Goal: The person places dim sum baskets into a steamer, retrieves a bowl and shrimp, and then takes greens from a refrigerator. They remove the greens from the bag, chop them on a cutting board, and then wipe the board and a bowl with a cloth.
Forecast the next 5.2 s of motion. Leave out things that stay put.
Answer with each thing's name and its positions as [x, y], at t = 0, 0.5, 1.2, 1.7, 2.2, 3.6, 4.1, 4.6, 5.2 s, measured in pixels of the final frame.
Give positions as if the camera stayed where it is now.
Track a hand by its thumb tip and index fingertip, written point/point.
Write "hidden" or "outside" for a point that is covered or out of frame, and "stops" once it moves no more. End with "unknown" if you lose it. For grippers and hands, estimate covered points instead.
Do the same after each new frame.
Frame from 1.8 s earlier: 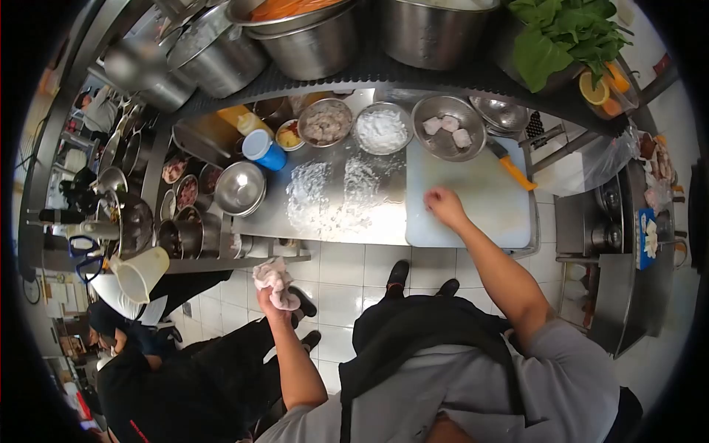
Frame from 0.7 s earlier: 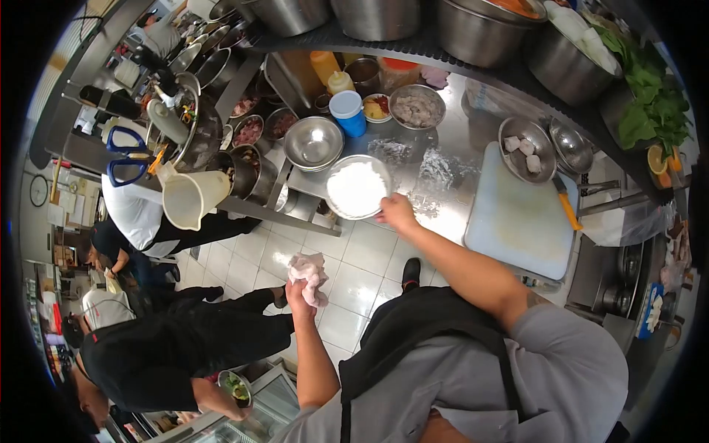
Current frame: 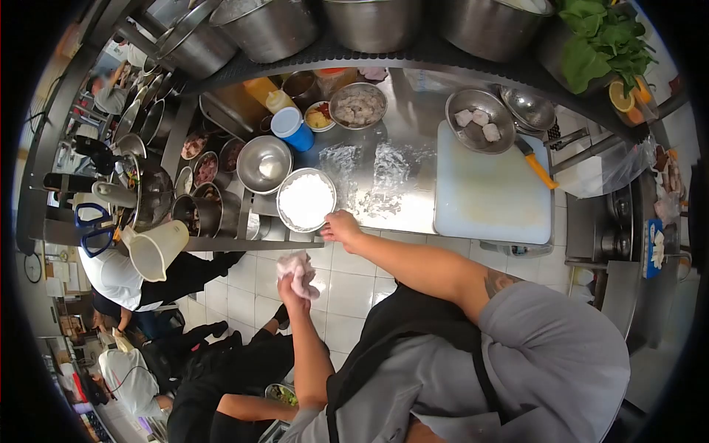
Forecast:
pink cloth: [298, 274] [356, 252] [322, 241] [402, 209] [418, 151] [466, 183] [461, 182] [456, 180] [515, 187]
steel bowl of white powder: [307, 200] [306, 197] [306, 197] [308, 196] [306, 212] [415, 127] stops
left hand: [292, 273]/[293, 260] [288, 227]/[293, 229] [247, 187]/[251, 191] [280, 218]/[288, 219] [294, 238]/[295, 237] [413, 249]/[413, 250] [469, 308]/[464, 300] [478, 198]/[469, 191] [525, 201]/[519, 189]
right hand: [324, 217]/[326, 220] [340, 238]/[337, 244] [316, 215]/[311, 222] [390, 186]/[396, 185] [421, 168]/[425, 157] [469, 201]/[468, 191] [558, 237]/[556, 227] [567, 276]/[569, 259] [578, 310]/[579, 304]

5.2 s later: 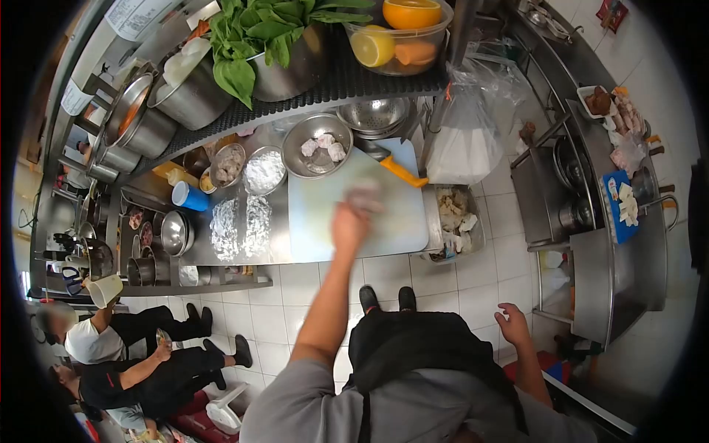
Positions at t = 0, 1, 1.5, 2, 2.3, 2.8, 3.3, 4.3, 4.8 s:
pink cloth: [364, 199] [291, 274] [280, 232] [279, 240] stops
left hand: [365, 213]/[357, 203] [281, 275]/[279, 262] [273, 237]/[261, 229] [252, 388]/[264, 389] [226, 413]/[232, 412] [192, 430]/[196, 433] unknown
right hand: [497, 315]/[500, 307] [388, 301]/[384, 281] [430, 299]/[431, 286] [298, 333]/[300, 329] [270, 329]/[273, 326] [236, 320]/[239, 315] [194, 324]/[196, 324] [225, 412]/[225, 410] outside

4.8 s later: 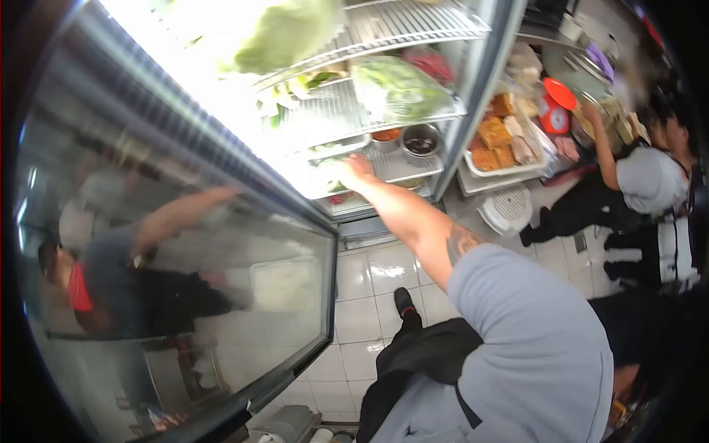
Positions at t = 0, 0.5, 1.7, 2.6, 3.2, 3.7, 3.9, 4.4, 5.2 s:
glass refrigerator door: [183, 271] [217, 270] hidden hidden hidden hidden hidden hidden hidden
clear plastic bag: [332, 175] [485, 254] outside outside outside outside outside outside outside
bunch of leafy greens: [332, 175] [484, 257] outside outside outside outside outside outside outside
left hand: [161, 434]/[158, 421] outside [567, 378]/[581, 369] outside outside outside outside outside outside
right hand: [340, 176]/[338, 169] [475, 242]/[471, 244] outside outside outside outside outside outside outside

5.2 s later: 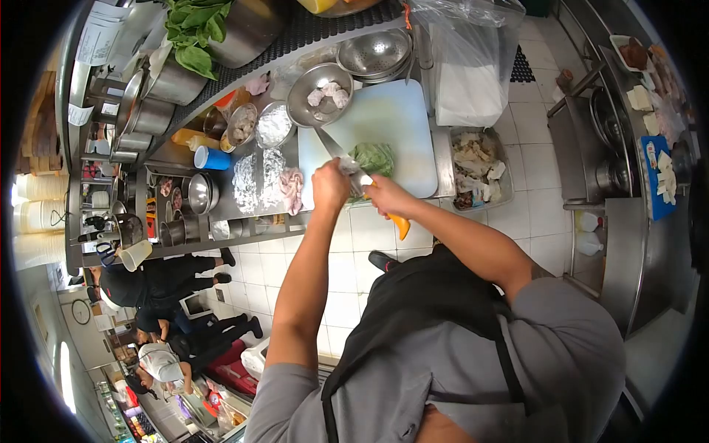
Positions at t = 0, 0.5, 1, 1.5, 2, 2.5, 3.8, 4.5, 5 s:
clear plastic bag: [370, 166] [344, 174] [339, 183] [344, 172] [342, 186] [328, 191] [386, 159] [492, 178] hidden
bunch of leafy greens: [372, 165] [346, 174] [341, 185] [346, 171] [339, 189] [328, 194] [337, 174] [335, 169] [343, 162]
orange-handled knife: [354, 172] [396, 144] stops
left hand: [337, 172]/[336, 163] [297, 189]/[302, 187] [325, 175]/[314, 174] [318, 188]/[313, 184] [300, 200]/[292, 193] [345, 207]/[342, 196] [351, 192]/[326, 180] [333, 174]/[322, 164] [337, 173]/[303, 157]
right hand: [372, 199]/[375, 202] [428, 166]/[420, 151] [347, 181]/[336, 172] [336, 198]/[330, 197] [368, 194]/[376, 185] [346, 171]/[346, 160] [400, 133]/[398, 141] [511, 177]/[505, 175] [420, 160]/[410, 145]

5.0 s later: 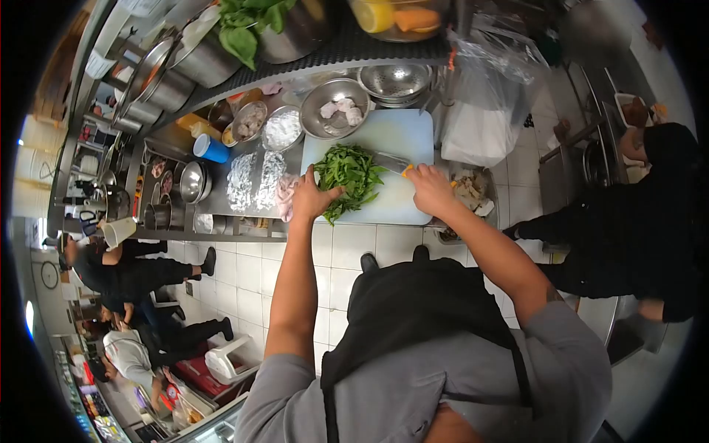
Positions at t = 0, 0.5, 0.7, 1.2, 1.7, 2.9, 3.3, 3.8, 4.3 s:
bunch of leafy greens: [348, 178] [360, 174] [364, 174] [365, 174] [363, 169] [367, 168] [365, 168] [360, 174] [360, 174]
orange-handled knife: [399, 165] [407, 190] [352, 179] [361, 182] [362, 183] [336, 199] [342, 196] [363, 173] [416, 161]
left hand: [342, 188]/[310, 167] [332, 186]/[327, 180] [333, 187]/[328, 180] [334, 187]/[329, 179] [335, 187]/[331, 180] [330, 192]/[324, 186] [328, 192]/[318, 186] [322, 199]/[307, 187] [360, 97]/[353, 80]
right hand: [422, 189]/[416, 173] [429, 218]/[440, 211] [372, 198]/[380, 193] [370, 194]/[374, 191] [377, 198]/[381, 195] [368, 217]/[370, 212] [360, 206]/[367, 202] [392, 196]/[404, 192] [428, 194]/[438, 190]

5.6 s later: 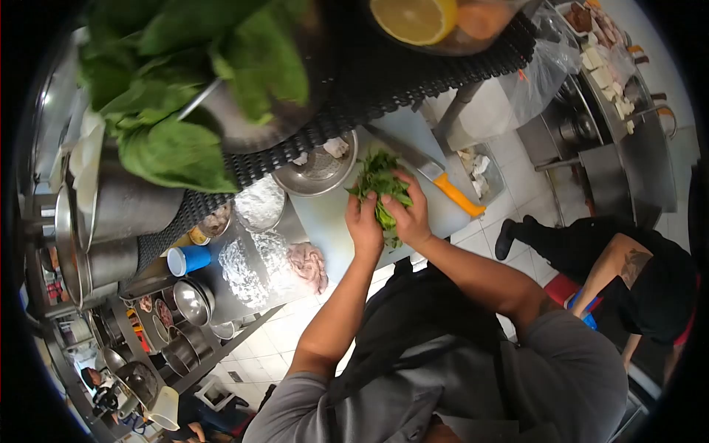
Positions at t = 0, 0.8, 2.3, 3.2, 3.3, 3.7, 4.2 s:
pink cloth: [308, 266] [308, 266] [308, 266] [308, 266] [308, 266] [307, 259] [343, 214]
bunch of leafy greens: [382, 190] [361, 102] [362, 96] stops
orange-handled knife: [430, 169] [430, 169] [430, 169] [430, 169] [430, 169] [387, 192] [461, 203]
left hand: [369, 193]/[369, 180] [336, 55]/[332, 57] [301, 283]/[300, 276] [305, 298]/[303, 292] [305, 296]/[298, 287] [314, 276]/[295, 265] [344, 232]/[325, 225]
right hand: [386, 197]/[391, 174] [360, 56]/[363, 43] [386, 220]/[391, 217] [346, 57]/[344, 40] [348, 55]/[345, 38] [427, 183]/[427, 163] [492, 215]/[495, 200]

